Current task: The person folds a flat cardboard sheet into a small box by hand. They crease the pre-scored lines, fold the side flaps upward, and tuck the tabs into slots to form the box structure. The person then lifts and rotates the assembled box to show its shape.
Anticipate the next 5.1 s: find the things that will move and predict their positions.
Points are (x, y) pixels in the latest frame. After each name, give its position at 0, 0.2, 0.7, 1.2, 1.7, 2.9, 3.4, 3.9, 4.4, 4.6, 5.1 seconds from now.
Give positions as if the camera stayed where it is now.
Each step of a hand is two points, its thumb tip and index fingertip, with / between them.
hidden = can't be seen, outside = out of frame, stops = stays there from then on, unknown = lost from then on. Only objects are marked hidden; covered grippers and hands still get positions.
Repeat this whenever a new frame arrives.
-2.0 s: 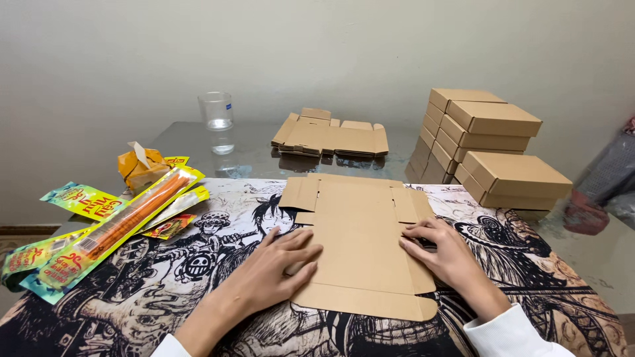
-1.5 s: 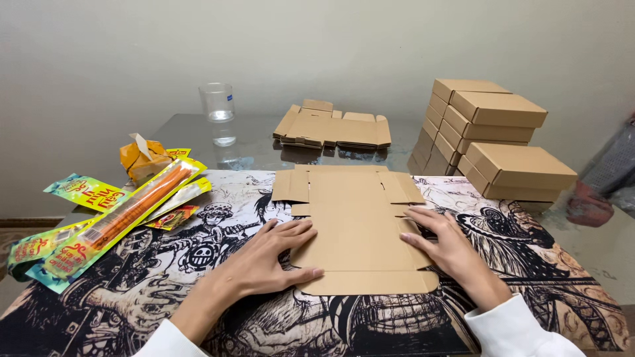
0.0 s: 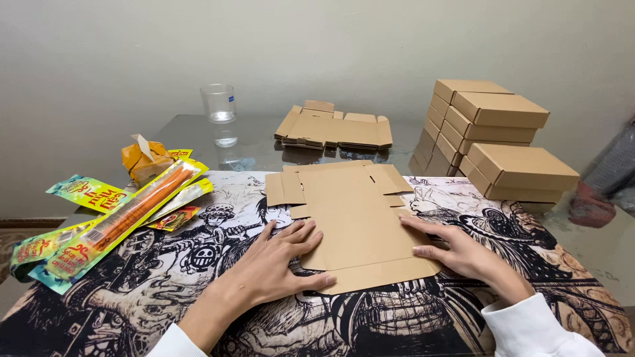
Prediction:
flat cardboard box blank: (349, 220) (349, 220) (345, 221) (340, 232) (338, 236) (354, 221) (354, 222) (362, 225) (367, 226) stops
left hand: (334, 282)/(323, 232) (336, 283)/(323, 231) (350, 287)/(326, 237) (397, 335)/(367, 282) (348, 292)/(361, 270) (320, 259)/(323, 232) (320, 258)/(324, 233) (337, 263)/(333, 232) (343, 271)/(343, 235) (343, 272)/(344, 237) (321, 206)/(308, 194)
right hand: (415, 252)/(402, 218) (411, 255)/(402, 215) (376, 265)/(367, 224) (408, 244)/(423, 199) (421, 249)/(417, 223) (435, 244)/(433, 215) (391, 248)/(391, 216) (373, 250)/(376, 220) (345, 232)/(350, 208) (336, 210)/(340, 196) (337, 203)/(338, 192)

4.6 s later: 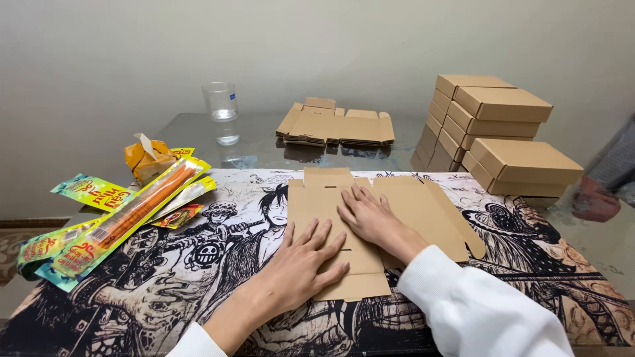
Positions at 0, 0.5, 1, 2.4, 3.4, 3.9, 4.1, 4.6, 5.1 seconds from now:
flat cardboard box blank: (371, 223) (371, 222) (370, 224) (347, 223) stops
left hand: (346, 269)/(346, 234) (323, 204)/(310, 191) (318, 199)/(314, 188) (348, 198)/(344, 187) (376, 209)/(358, 188) (375, 207)/(358, 186) (379, 213)/(361, 200) (393, 219)/(361, 195) (407, 235)/(372, 201)
right hand: (338, 208)/(342, 193) (339, 200)/(340, 189) (315, 236)/(323, 217) (354, 199)/(357, 188) (409, 195)/(411, 194) (400, 192)/(401, 190) (400, 191)/(401, 187) (401, 192)/(400, 192) (401, 191)/(402, 192)

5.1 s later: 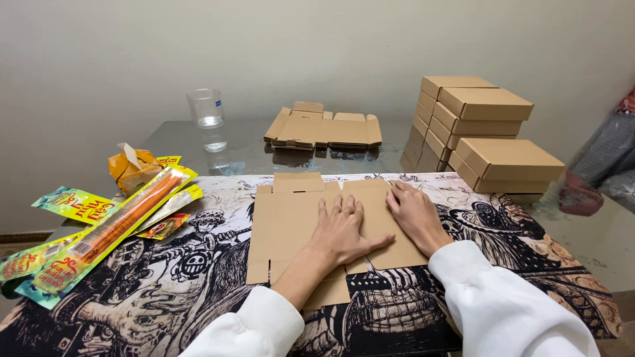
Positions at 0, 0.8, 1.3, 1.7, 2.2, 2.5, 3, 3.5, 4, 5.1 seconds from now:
flat cardboard box blank: (337, 225) (349, 228) (358, 226) (358, 227) (359, 227) (358, 226) (358, 227) (357, 228) (357, 228) (341, 227)
left hand: (395, 237)/(361, 204) (405, 251)/(375, 205) (325, 204)/(310, 188) (324, 206)/(313, 188) (319, 201)/(313, 187) (315, 201)/(312, 187) (312, 198)/(310, 186) (319, 196)/(313, 193) (322, 199)/(312, 186) (316, 198)/(309, 184)
right hand: (389, 192)/(390, 194) (376, 204)/(385, 205) (366, 196)/(375, 202) (327, 202)/(330, 191) (321, 199)/(320, 187) (322, 212)/(324, 197) (302, 243)/(313, 220) (279, 278)/(261, 259) (275, 330)/(274, 262) (366, 194)/(371, 189)

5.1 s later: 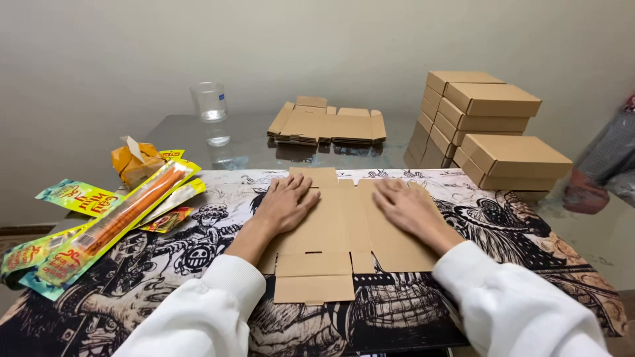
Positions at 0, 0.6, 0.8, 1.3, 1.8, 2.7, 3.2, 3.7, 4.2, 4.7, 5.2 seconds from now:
left hand: (320, 192)/(312, 179) (395, 243)/(381, 216) (396, 243)/(381, 215) (397, 242)/(383, 213) (401, 247)/(384, 213) (400, 243)/(383, 212) (388, 236)/(378, 213) (353, 234)/(358, 232) (350, 237)/(355, 240) (365, 239)/(377, 207) (368, 232)/(377, 217)
right hand: (370, 188)/(375, 184) (399, 195)/(405, 181) (399, 193)/(408, 181) (393, 206)/(397, 197) (395, 206)/(406, 193) (392, 196)/(401, 186) stops

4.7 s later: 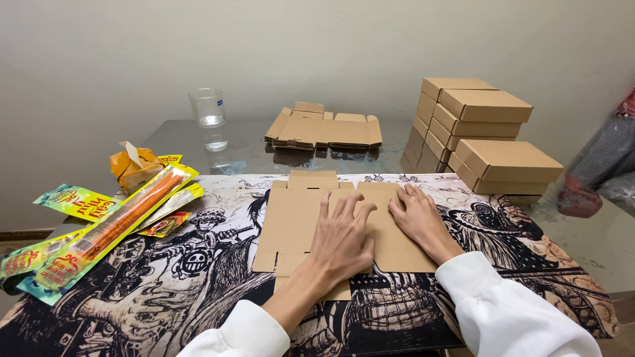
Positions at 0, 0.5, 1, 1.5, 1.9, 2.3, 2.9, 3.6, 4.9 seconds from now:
left hand: (361, 243)/(373, 212) (363, 237)/(373, 222) (371, 234)/(375, 222) (377, 243)/(381, 229) (372, 232)/(375, 222) (379, 239)/(380, 228) (376, 236)/(378, 222) (380, 236)/(379, 222) (393, 244)/(369, 208)

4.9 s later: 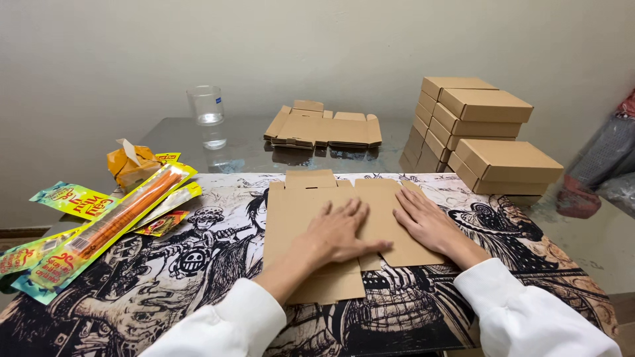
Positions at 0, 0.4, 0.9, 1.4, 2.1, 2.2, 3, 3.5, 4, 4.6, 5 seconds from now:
flat cardboard box blank: (350, 224) (353, 228) (356, 228) (350, 222) (352, 222) (346, 223) (354, 187) (340, 155) (336, 203) (325, 170) (336, 157)
left hand: (393, 244)/(369, 207) (374, 220)/(346, 189) (371, 220)/(346, 191) (342, 199)/(339, 186) (259, 228)/(266, 207) (271, 223)/(269, 204) (245, 223)/(271, 177) (254, 170)/(245, 223) (259, 189)/(268, 194) (309, 233)/(314, 223) (299, 232)/(299, 225)
right hand: (392, 210)/(396, 194) (392, 215)/(393, 196) (364, 197)/(391, 185) (385, 199)/(399, 183) (427, 206)/(431, 197) (429, 210)/(429, 197) (489, 175)/(465, 165) (494, 158)/(481, 130) (446, 203)/(450, 182) (390, 221)/(389, 216) (402, 212)/(401, 210)

